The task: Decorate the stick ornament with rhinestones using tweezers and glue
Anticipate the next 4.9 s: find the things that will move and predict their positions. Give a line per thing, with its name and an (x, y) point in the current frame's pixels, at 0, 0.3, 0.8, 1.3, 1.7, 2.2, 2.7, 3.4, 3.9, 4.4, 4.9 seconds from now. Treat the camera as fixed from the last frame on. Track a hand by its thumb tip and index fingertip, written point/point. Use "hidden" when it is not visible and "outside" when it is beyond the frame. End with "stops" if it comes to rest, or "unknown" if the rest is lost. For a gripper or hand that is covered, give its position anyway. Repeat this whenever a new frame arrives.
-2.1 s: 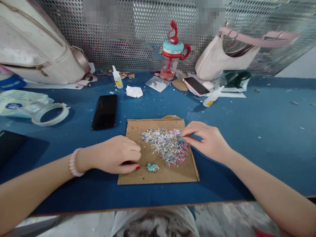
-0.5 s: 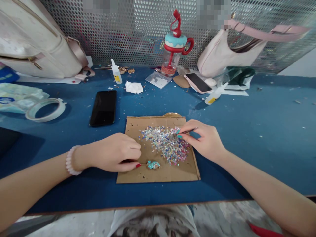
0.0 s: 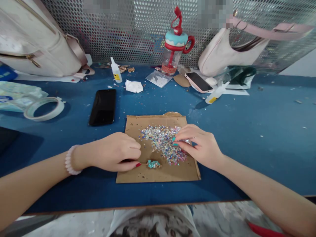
metal tweezers: (182, 140) (182, 140) (182, 140) (182, 147) (183, 147) (183, 150) (182, 149) (192, 159) (193, 162) stops
right hand: (176, 141)/(174, 144) (176, 140)/(174, 143) (177, 140)/(174, 144) (174, 147)/(174, 151) (176, 147)/(176, 151) (176, 152)/(177, 155) (176, 152)/(176, 155) (186, 165)/(187, 166) (187, 166)/(189, 169) stops

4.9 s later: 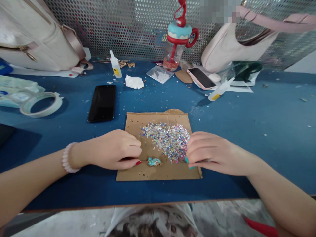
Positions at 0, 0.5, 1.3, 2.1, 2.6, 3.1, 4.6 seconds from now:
metal tweezers: (196, 161) (195, 159) (183, 160) (184, 162) (181, 168) stops
left hand: (139, 158)/(127, 159) (140, 158)/(127, 159) (140, 159)/(128, 158) (139, 157)/(146, 158) (139, 156)/(148, 160) stops
right hand: (191, 165)/(191, 168) (187, 163)/(188, 166) (175, 163)/(176, 165) (176, 166)/(177, 168) (174, 173)/(174, 175) stops

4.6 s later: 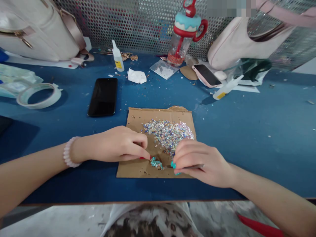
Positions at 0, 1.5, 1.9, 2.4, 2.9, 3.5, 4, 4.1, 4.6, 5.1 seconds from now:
turquoise rhinestone stick ornament: (156, 163) (154, 156) stops
metal tweezers: (184, 167) (180, 174) (180, 172) (180, 174) (179, 175) (179, 179) (181, 194) (182, 199) (186, 199) (188, 160)
left hand: (142, 153)/(150, 157) (138, 149)/(146, 152) (139, 148)/(147, 151) stops
right hand: (176, 171)/(176, 173) (177, 184)/(179, 180) (177, 185)/(177, 178) (175, 188)/(175, 180) (174, 189)/(175, 181) (174, 182)/(176, 186) (176, 189)/(176, 188) (175, 192)/(177, 190) (175, 190)/(177, 188) (183, 162)/(178, 167)

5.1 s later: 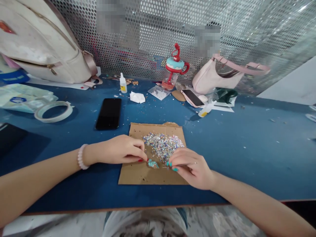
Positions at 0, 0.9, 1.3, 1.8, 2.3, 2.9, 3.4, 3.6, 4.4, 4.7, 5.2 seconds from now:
metal tweezers: (179, 165) (173, 165) (173, 166) (172, 166) (178, 162) (182, 158) (180, 162) (179, 162) (179, 160) (176, 161) (176, 157)
right hand: (175, 166)/(172, 171) (168, 165)/(166, 169) (168, 165)/(166, 169) (168, 166)/(166, 171) (173, 163)/(169, 167) (176, 160)/(174, 163) (175, 163)/(173, 166) (175, 162)/(173, 166) (174, 160)/(173, 163) (171, 162)/(169, 164) (169, 156)/(168, 160)

